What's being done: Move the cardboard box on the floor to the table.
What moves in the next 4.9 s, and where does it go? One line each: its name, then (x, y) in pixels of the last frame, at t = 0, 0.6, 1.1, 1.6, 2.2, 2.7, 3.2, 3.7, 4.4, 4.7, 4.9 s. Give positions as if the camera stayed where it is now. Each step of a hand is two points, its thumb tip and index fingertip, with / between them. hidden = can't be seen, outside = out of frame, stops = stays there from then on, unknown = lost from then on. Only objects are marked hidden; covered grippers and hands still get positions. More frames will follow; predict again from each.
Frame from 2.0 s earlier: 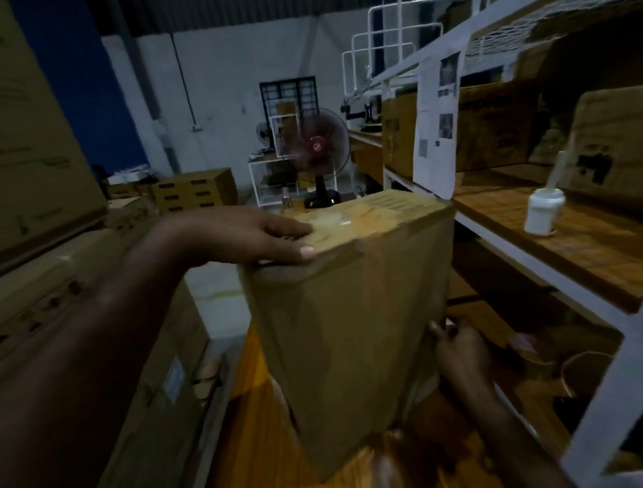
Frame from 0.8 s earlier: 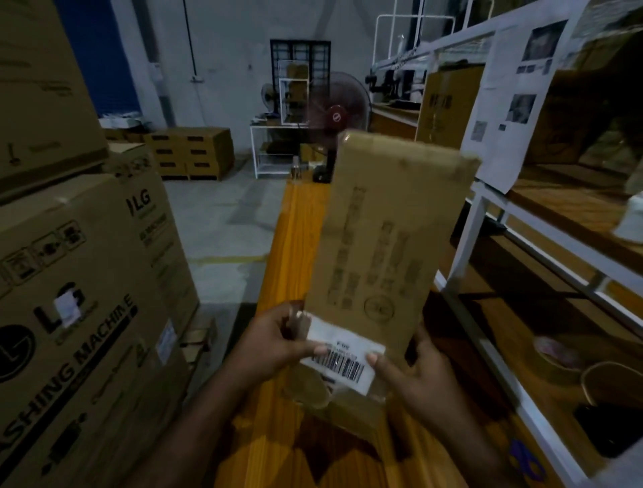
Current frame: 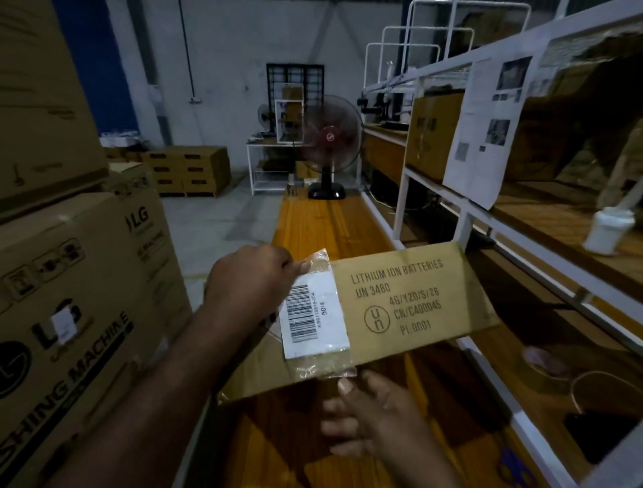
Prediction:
large lithium-ion battery cardboard box: (362, 317) (343, 303) (332, 296) (336, 286) (333, 285) stops
white barcode label 50-4: (313, 314) (303, 285) (300, 274) (297, 266) (293, 259) (292, 253) (292, 249) (292, 251) (290, 246) (277, 228) (260, 202)
left hand: (307, 259)/(290, 274) (289, 256)/(292, 248) (282, 237)/(286, 240) (286, 246)/(285, 219) (286, 239)/(284, 218) (287, 239)/(287, 236) (287, 252)/(284, 232) (287, 248)/(288, 247) (284, 250)/(285, 244) (272, 230)/(274, 224) (253, 208)/(257, 206)
right hand: (336, 386)/(334, 380) (309, 249)/(312, 223) (308, 239)/(304, 239) (303, 235)/(303, 224) (294, 232)/(297, 232) (294, 244)/(290, 227) (294, 237)/(292, 234) (301, 251)/(296, 237) (302, 246)/(303, 224) (296, 252)/(301, 245) (294, 253)/(300, 248)

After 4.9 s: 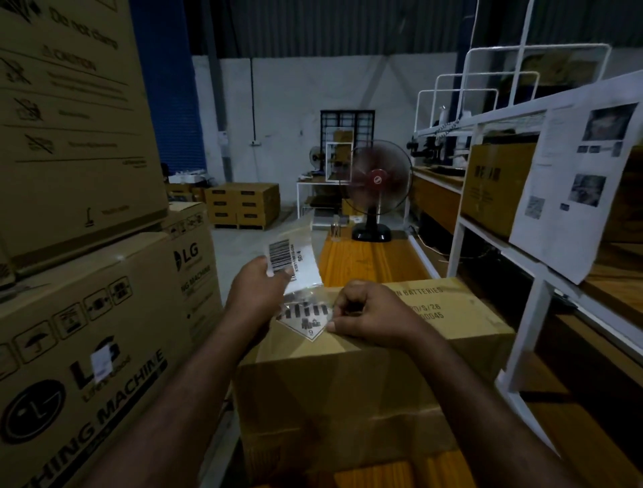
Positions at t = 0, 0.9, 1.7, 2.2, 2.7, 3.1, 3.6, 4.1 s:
large lithium-ion battery cardboard box: (367, 372) (368, 368) (370, 381) (366, 384) (371, 389) (367, 374) (362, 376) (354, 373)
white barcode label 50-4: (294, 264) (282, 258) (284, 260) (284, 259) (286, 258) (281, 258) (282, 258) (275, 256)
left hand: (287, 269)/(291, 267) (277, 265)/(269, 270) (278, 268)/(270, 270) (278, 268)/(269, 270) (279, 266)/(271, 267) (275, 269)/(267, 266) (277, 268)/(271, 265) (273, 267)/(263, 263)
right hand: (327, 327)/(335, 322) (318, 308)/(336, 310) (313, 320)/(332, 322) (291, 339)/(302, 328) (304, 351)/(310, 324) (273, 331)/(302, 297) (289, 321)/(301, 321) (310, 356)/(303, 331)

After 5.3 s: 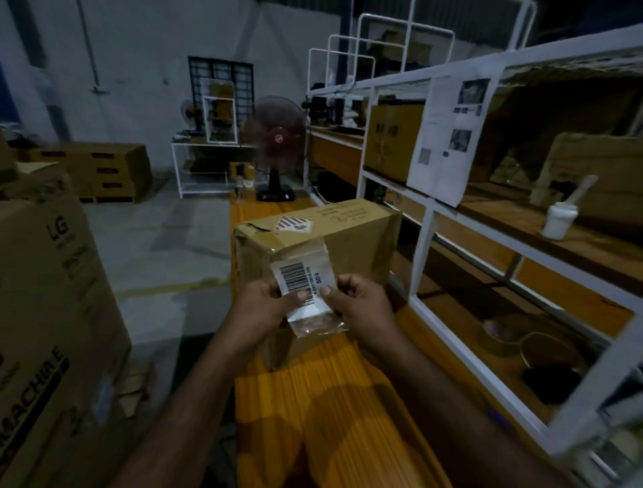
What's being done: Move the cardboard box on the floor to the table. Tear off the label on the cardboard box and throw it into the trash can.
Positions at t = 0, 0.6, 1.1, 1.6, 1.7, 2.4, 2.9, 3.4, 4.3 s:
white barcode label 50-4: (305, 286) (255, 381) outside outside hidden hidden hidden hidden hidden
left hand: (307, 291)/(309, 280) (230, 365)/(223, 359) outside unknown
right hand: (325, 289)/(321, 284) (276, 368)/(276, 359) outside outside outside unknown

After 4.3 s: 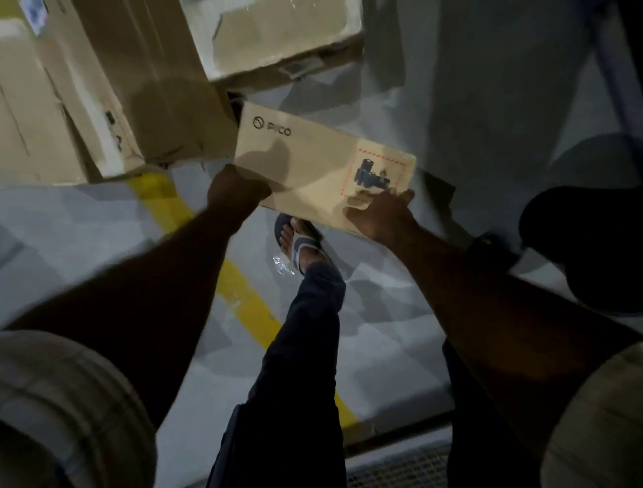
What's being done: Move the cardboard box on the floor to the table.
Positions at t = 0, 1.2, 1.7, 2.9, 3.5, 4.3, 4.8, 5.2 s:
small PICO cardboard box: (321, 169) (472, 237) (436, 237) hidden hidden hidden hidden hidden
left hand: (274, 191)/(259, 180) (424, 216)/(410, 195) (438, 261)/(442, 254) outside unknown
right hand: (343, 201)/(380, 190) (493, 246)/(493, 246) (493, 224)/(517, 218) unknown

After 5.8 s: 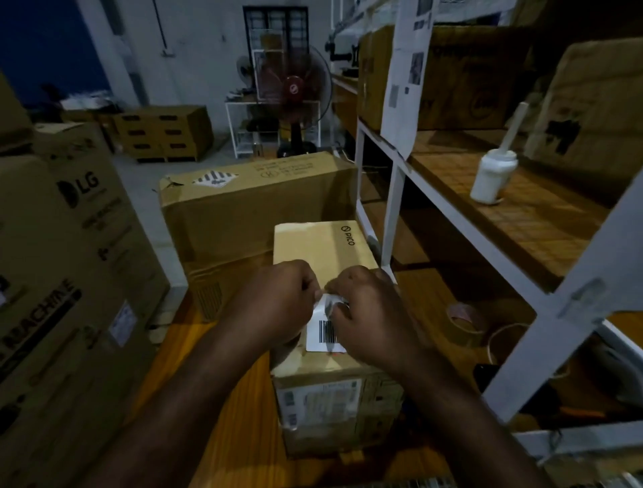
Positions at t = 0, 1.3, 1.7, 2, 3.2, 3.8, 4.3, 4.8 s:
white barcode label 50-39: (325, 326) (338, 323) (342, 324) (340, 328) (345, 306) (346, 291) (333, 267) (327, 274)
left hand: (320, 286)/(320, 293) (333, 312)/(326, 279) (335, 302)/(327, 274) (326, 299)/(320, 272) (322, 307)/(321, 312) (324, 289)/(317, 300) (300, 279)/(306, 257) (306, 267)/(309, 258)
right hand: (330, 303)/(327, 281) (342, 304)/(332, 282) (338, 299)/(348, 282) (313, 345)/(336, 321) (367, 308)/(368, 315) (367, 306)/(367, 288) (364, 268)/(360, 268) (363, 293)/(351, 277)

